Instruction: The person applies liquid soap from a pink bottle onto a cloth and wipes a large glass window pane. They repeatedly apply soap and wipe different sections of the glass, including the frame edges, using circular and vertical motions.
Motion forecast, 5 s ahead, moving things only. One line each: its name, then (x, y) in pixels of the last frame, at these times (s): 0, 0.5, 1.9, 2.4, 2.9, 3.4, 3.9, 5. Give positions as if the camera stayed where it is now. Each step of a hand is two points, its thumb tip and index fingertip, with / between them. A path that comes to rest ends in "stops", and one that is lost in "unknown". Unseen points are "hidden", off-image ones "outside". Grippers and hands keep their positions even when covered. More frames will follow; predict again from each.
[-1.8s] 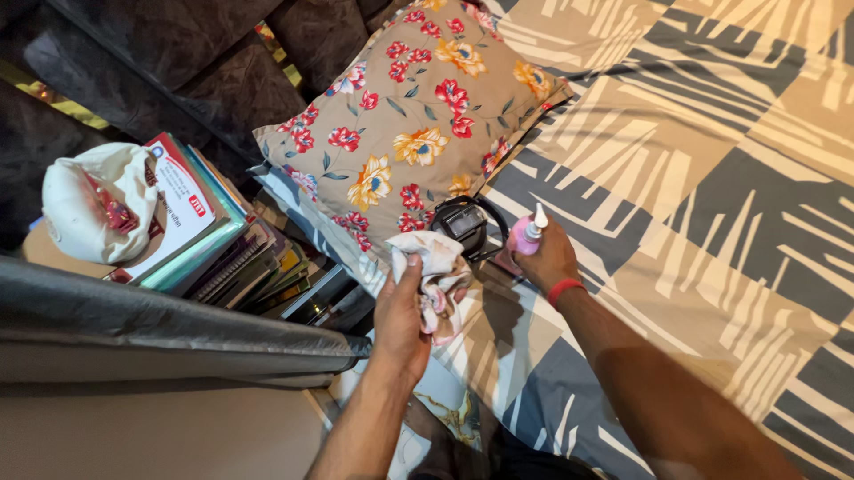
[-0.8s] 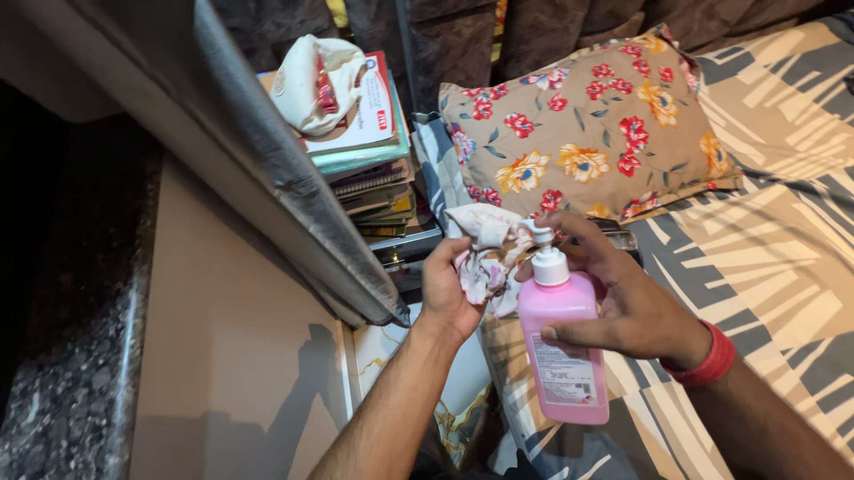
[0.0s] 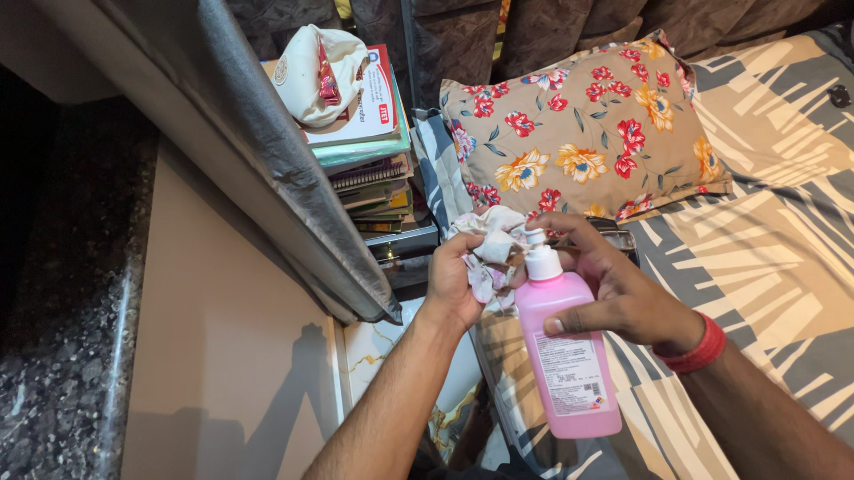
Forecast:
pink pump soap bottle: (567, 347) (562, 346) (465, 472) outside hidden outside hidden hidden
white and pink cloth: (491, 253) (494, 253) (376, 313) outside hidden hidden hidden hidden
left hand: (481, 234)/(503, 216) (479, 234)/(505, 223) (347, 297)/(371, 274) outside unknown
right hand: (553, 329)/(531, 222) (546, 334)/(531, 222) (442, 471)/(385, 329) outside unknown

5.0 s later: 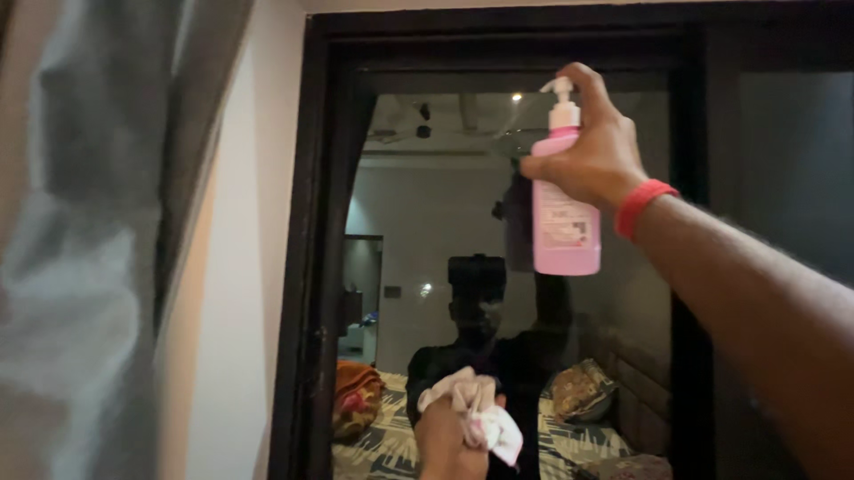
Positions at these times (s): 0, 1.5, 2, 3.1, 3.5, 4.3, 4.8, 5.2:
pink pump soap bottle: (566, 197) outside outside outside outside hidden hidden hidden
white and pink cloth: (474, 411) outside outside outside outside (559, 286) (596, 198) (592, 223)
left hand: (459, 387)/(463, 383) outside outside outside (543, 470)/(573, 478) (492, 303)/(488, 288) (488, 246)/(485, 222) (520, 252)/(517, 218)
right hand: (531, 170)/(563, 72) outside/(515, 435) outside outside outside (540, 308)/(538, 294) (588, 213)/(594, 201) (596, 235)/(596, 213)

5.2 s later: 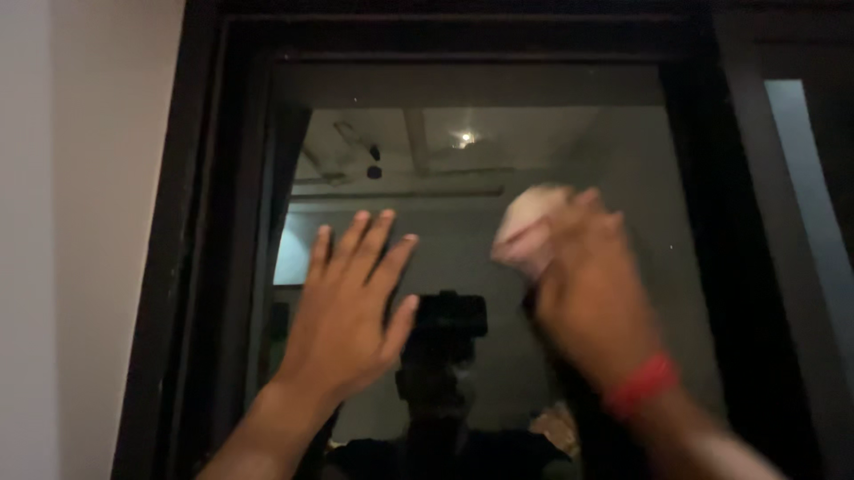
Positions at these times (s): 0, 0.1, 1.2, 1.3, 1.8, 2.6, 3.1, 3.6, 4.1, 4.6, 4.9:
white and pink cloth: (534, 229) (563, 173) (537, 109) (407, 145) (377, 130) (353, 104) (310, 76) (300, 120) (383, 175) (515, 205) (476, 210)
left hand: (413, 290)/(403, 229) (441, 278)/(432, 205) (359, 258)/(337, 194) (352, 256)/(335, 196) (317, 234)/(295, 168) (283, 232)/(249, 145) (294, 236)/(253, 151) (291, 243)/(260, 157) (336, 258)/(307, 181) (385, 229)/(362, 154) (461, 254)/(442, 145)
right hand: (543, 251)/(538, 212) (556, 184)/(556, 159) (510, 166)/(510, 145) (434, 187)/(419, 158) (398, 159)/(383, 143) (373, 125)/(345, 101) (332, 95)/(320, 86) (316, 141)/(315, 136) (425, 188)/(375, 178) (542, 210)/(498, 207) (526, 223)/(490, 199)

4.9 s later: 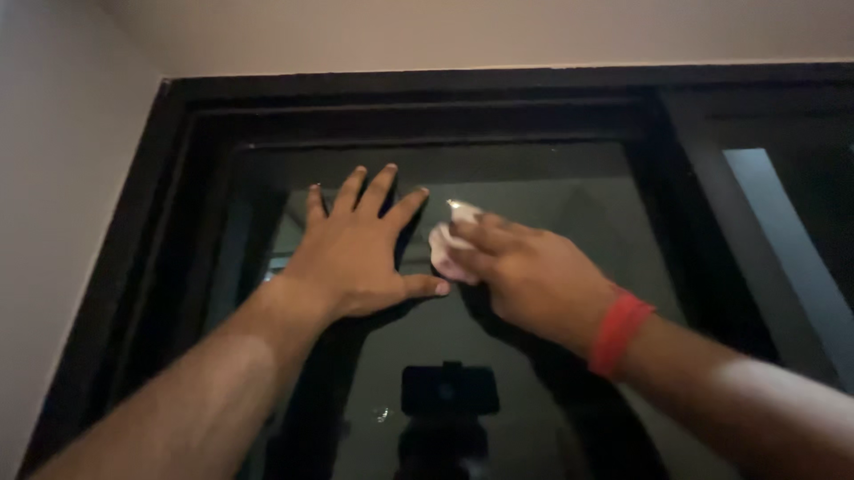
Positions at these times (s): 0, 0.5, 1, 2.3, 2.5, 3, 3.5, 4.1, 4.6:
white and pink cloth: (456, 244) (432, 168) (614, 143) (535, 228) (520, 250) (503, 290) (439, 314) (484, 228) (387, 279)
left hand: (443, 287)/(422, 185) (444, 295)/(388, 166) (419, 304)/(368, 178) (488, 370)/(492, 228) (464, 392)/(474, 251) (394, 417)/(407, 275) (294, 361)/(304, 280) (310, 337)/(298, 276) (256, 307)/(247, 259)
right hand: (505, 255)/(469, 234) (445, 174)/(426, 167) (630, 161)/(619, 153) (540, 254)/(536, 239) (557, 264)/(534, 256) (516, 302)/(502, 307) (479, 360)/(447, 336) (484, 227)/(482, 221) (396, 297)/(374, 286)

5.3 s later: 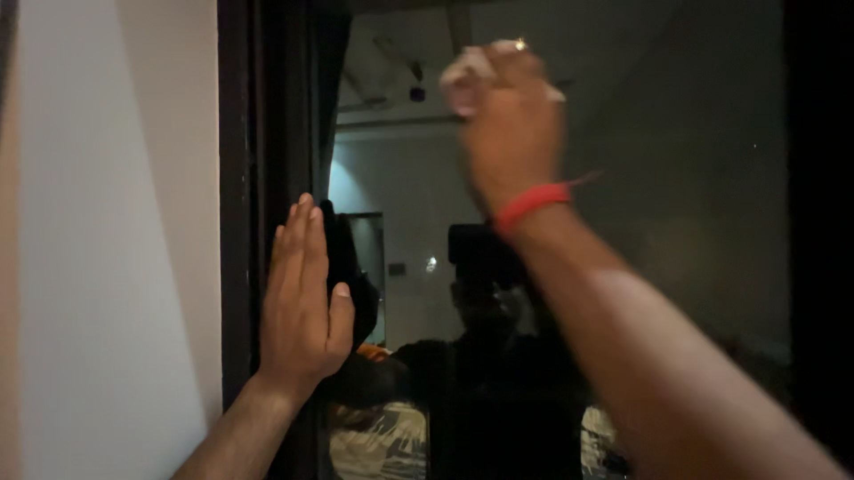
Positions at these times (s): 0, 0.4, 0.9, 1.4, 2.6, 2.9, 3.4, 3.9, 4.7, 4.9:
white and pink cloth: (480, 80) (479, 284) (372, 303) (387, 66) (405, 198) (376, 269) (485, 116) (559, 137) (473, 342) (625, 129)
left hand: (337, 286)/(314, 212) (340, 303)/(309, 225) (318, 326)/(289, 248) (315, 346)/(283, 268) (284, 349)/(238, 266) (295, 345)/(251, 262) (383, 311)/(366, 236) (454, 335)/(477, 272) (471, 366)/(466, 234) (469, 362)/(468, 234)
right hand: (486, 85)/(463, 94) (478, 308)/(452, 317) (375, 360)/(353, 325) (397, 66)/(378, 74) (417, 249)/(399, 260) (404, 301)/(386, 263) (501, 156)/(468, 133) (576, 179)/(554, 166) (492, 351)/(499, 347) (604, 176)/(587, 168)

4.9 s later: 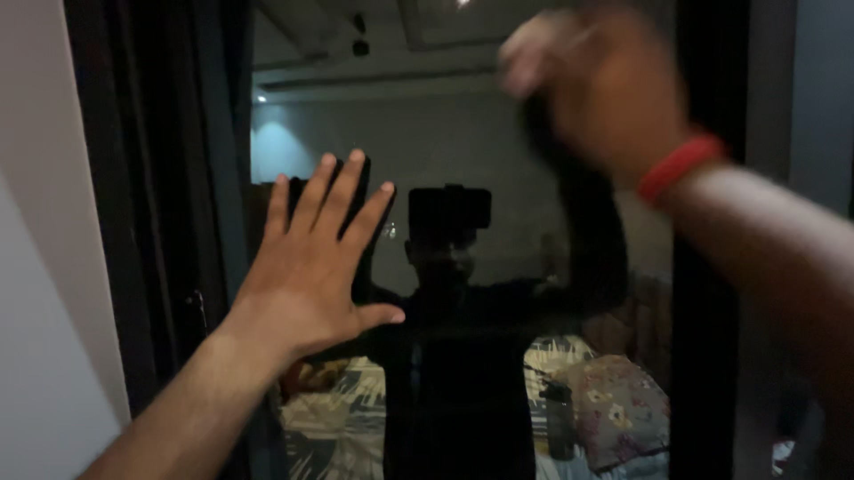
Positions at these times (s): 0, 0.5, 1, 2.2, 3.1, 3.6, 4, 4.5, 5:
white and pink cloth: (539, 53) (545, 89) (479, 299) (566, 21) (536, 178) outside (579, 18) (430, 93) (404, 30)
left hand: (401, 319)/(387, 184) (440, 330)/(451, 179) (496, 296)/(496, 172) (536, 65)/(537, 76) (522, 159)/(506, 151) (492, 106)/(488, 76) (386, 49)/(376, 29) (335, 76)/(322, 20) (239, 52)/outside
right hand: (522, 108)/(505, 101) (548, 128)/(537, 134) (515, 314)/(502, 284) (593, 64)/(552, 46) (618, 136)/(599, 114) (580, 21)/(554, 35) (568, 85)/(535, 39) (491, 113)/(433, 77) (459, 56)/(445, 13)

